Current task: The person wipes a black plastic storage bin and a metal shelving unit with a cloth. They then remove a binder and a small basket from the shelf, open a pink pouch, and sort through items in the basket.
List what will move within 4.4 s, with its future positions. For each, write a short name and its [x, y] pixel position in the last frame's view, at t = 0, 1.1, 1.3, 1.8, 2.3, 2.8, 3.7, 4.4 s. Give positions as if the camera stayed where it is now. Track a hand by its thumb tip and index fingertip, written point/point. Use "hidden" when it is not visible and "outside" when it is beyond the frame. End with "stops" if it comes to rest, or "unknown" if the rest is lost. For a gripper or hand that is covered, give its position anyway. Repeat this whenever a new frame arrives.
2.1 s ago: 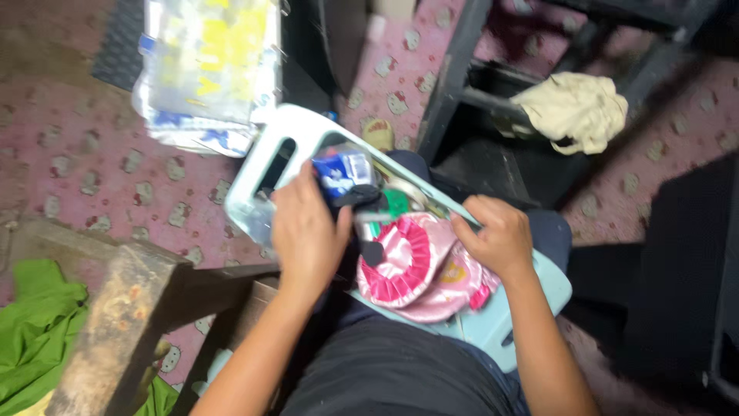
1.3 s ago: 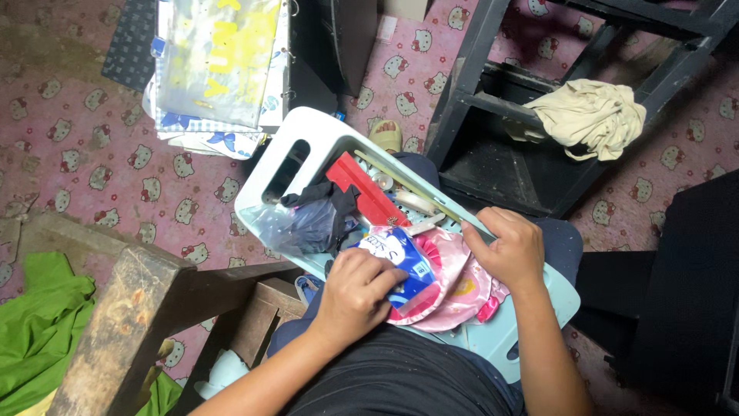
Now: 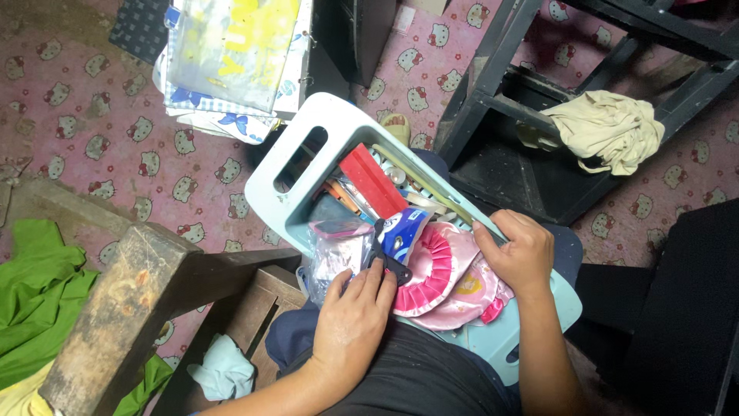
light blue plastic basket: [413, 237] [414, 236] [414, 237] [421, 236] [425, 244] [423, 240] [415, 233] [408, 209]
small clear plastic bag with pink contents: [338, 248] [342, 247] [335, 245] [311, 217] [318, 199] [314, 188] [328, 104] outside
blue and white packet: [402, 233] [387, 179] stops
black fabric strap: [386, 257] [375, 276] stops
left hand: [381, 305]/[388, 271] [346, 289]/[331, 255] [333, 280]/[310, 236] [280, 239]/[302, 206] [294, 197]/[300, 173] [294, 185]/[286, 134] [298, 83]/[318, 39] outside

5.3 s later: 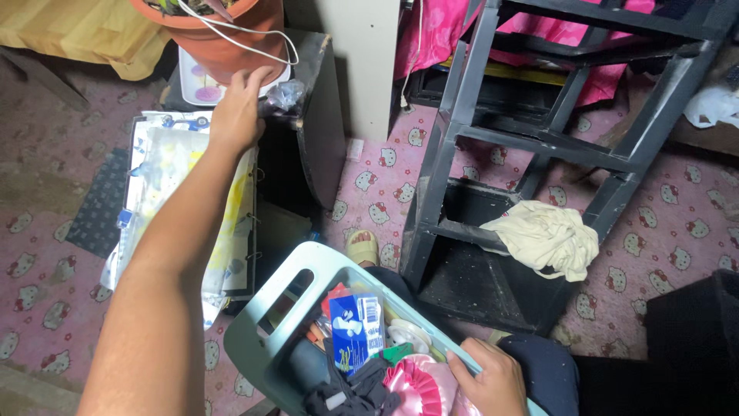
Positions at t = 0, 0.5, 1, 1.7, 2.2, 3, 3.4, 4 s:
light blue plastic basket: [379, 367] [408, 395] [396, 409] [394, 404] [391, 403] [394, 397] [390, 379] [373, 385]
pink satin pouch: [427, 389] [427, 389] [446, 403] outside outside [418, 403] [418, 403] [382, 381]
blue and white packet: [357, 329] [357, 329] [357, 329] outside outside [334, 410] stops
black fabric strap: [350, 391] [350, 391] [350, 391] [331, 408] outside outside stops
left hand: [256, 123]/[267, 71] [277, 269]/[250, 244] outside outside outside [291, 339]/[244, 325] [286, 328]/[238, 321] outside
right hand: [451, 353]/[463, 357] [452, 358]/[464, 361] [450, 379]/[468, 383] [450, 378]/[466, 382] [450, 379]/[466, 383] [516, 395]/[533, 372] [541, 414]/[544, 397] outside

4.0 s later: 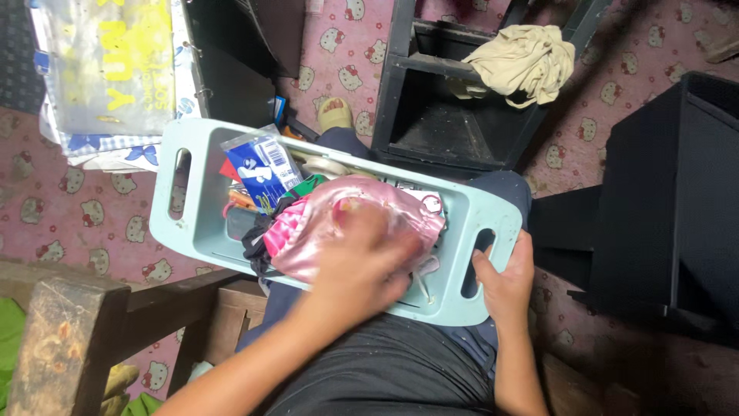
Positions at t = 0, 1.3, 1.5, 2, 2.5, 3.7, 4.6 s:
light blue plastic basket: [337, 222] [347, 228] [349, 227] [349, 231] [352, 229] stops
pink satin pouch: [346, 220] [297, 204] [297, 203] [288, 205] [296, 202] [309, 207] [305, 210]
left hand: [382, 272]/[392, 230] [329, 214]/[327, 181] [332, 236]/[321, 172] [347, 200]/[313, 168] [324, 229]/[326, 177] [331, 246]/[362, 195] [355, 234]/[358, 169]

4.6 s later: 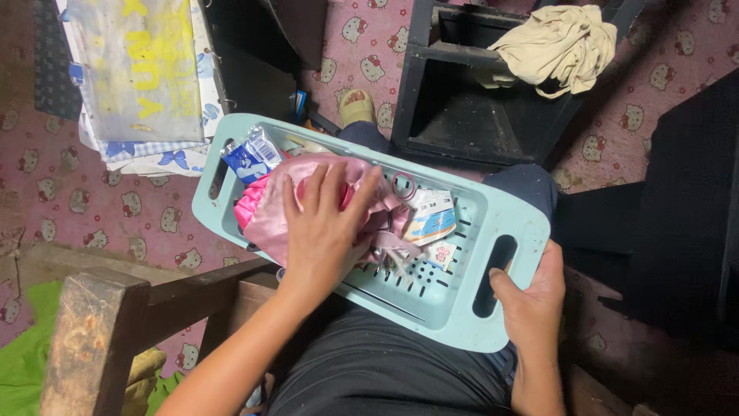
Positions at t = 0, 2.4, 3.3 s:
light blue plastic basket: [369, 231] [204, 339] outside
pink satin pouch: [318, 210] [199, 355] [199, 355]
left hand: [368, 236]/[370, 171] outside outside

